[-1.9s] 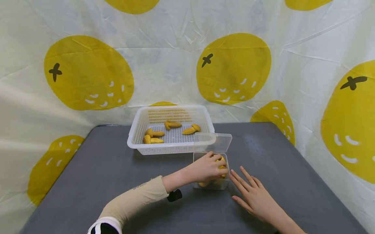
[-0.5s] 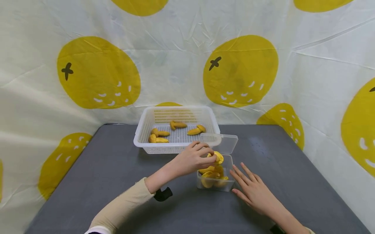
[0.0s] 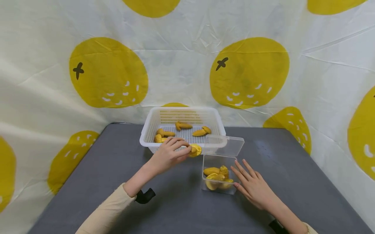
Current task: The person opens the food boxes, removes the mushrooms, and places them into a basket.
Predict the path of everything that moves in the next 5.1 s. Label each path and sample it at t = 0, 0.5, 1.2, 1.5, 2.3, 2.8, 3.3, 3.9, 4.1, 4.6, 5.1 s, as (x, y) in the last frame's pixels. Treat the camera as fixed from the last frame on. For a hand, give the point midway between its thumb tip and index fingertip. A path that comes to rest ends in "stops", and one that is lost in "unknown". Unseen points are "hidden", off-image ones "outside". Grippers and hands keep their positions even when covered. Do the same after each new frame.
yellow toy mushroom: (193, 150) (172, 122) (167, 107) (165, 114) (195, 125) stops
yellow toy mushroom: (226, 184) (226, 184) (226, 184) (226, 184) (226, 184) (226, 184) (226, 184) (226, 178) (227, 178) (226, 173) (217, 160)
left hand: (194, 154) (173, 123) (170, 104) (166, 101) (181, 126) (211, 168) (230, 170) (228, 172) (228, 172) (227, 169) (216, 161)

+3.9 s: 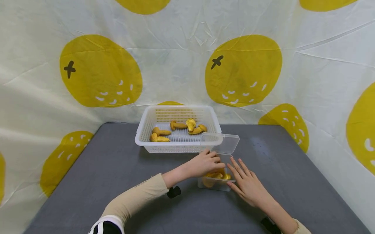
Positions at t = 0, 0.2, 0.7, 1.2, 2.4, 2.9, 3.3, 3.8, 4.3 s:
yellow toy mushroom: (222, 176) (223, 176) (222, 172) (212, 159) (158, 109) (158, 102) (182, 130) stops
left hand: (224, 170) (224, 171) (223, 167) (212, 160) (163, 107) (163, 100) (164, 102) (183, 129) (207, 162)

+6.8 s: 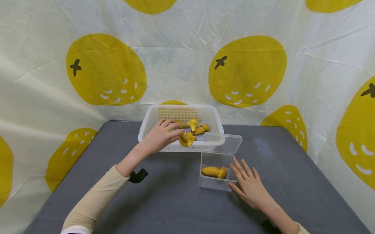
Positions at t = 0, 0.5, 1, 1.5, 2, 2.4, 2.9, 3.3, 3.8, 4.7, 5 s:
yellow toy mushroom: (185, 138) (172, 116) (166, 107) (160, 111) (178, 134) stops
yellow toy mushroom: (214, 172) (214, 172) (214, 172) (214, 172) (214, 172) (214, 172) (214, 172) (214, 172) (217, 177) (221, 167) (215, 159)
left hand: (185, 137) (173, 113) (167, 102) (163, 103) (174, 112) (186, 138) (210, 167) (227, 173) (227, 177) (229, 172) (223, 164)
right hand: (233, 175) (233, 175) (233, 176) (229, 180) (230, 177) (231, 178) (234, 191) (234, 194) stops

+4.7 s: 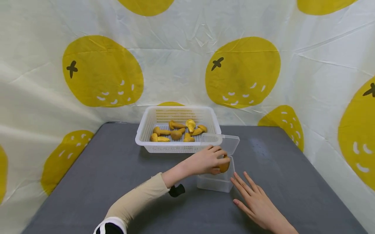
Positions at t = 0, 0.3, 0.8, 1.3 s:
yellow toy mushroom: (221, 164) (216, 155) (183, 140) (162, 110)
left hand: (230, 168) (224, 160) (192, 141) (170, 112)

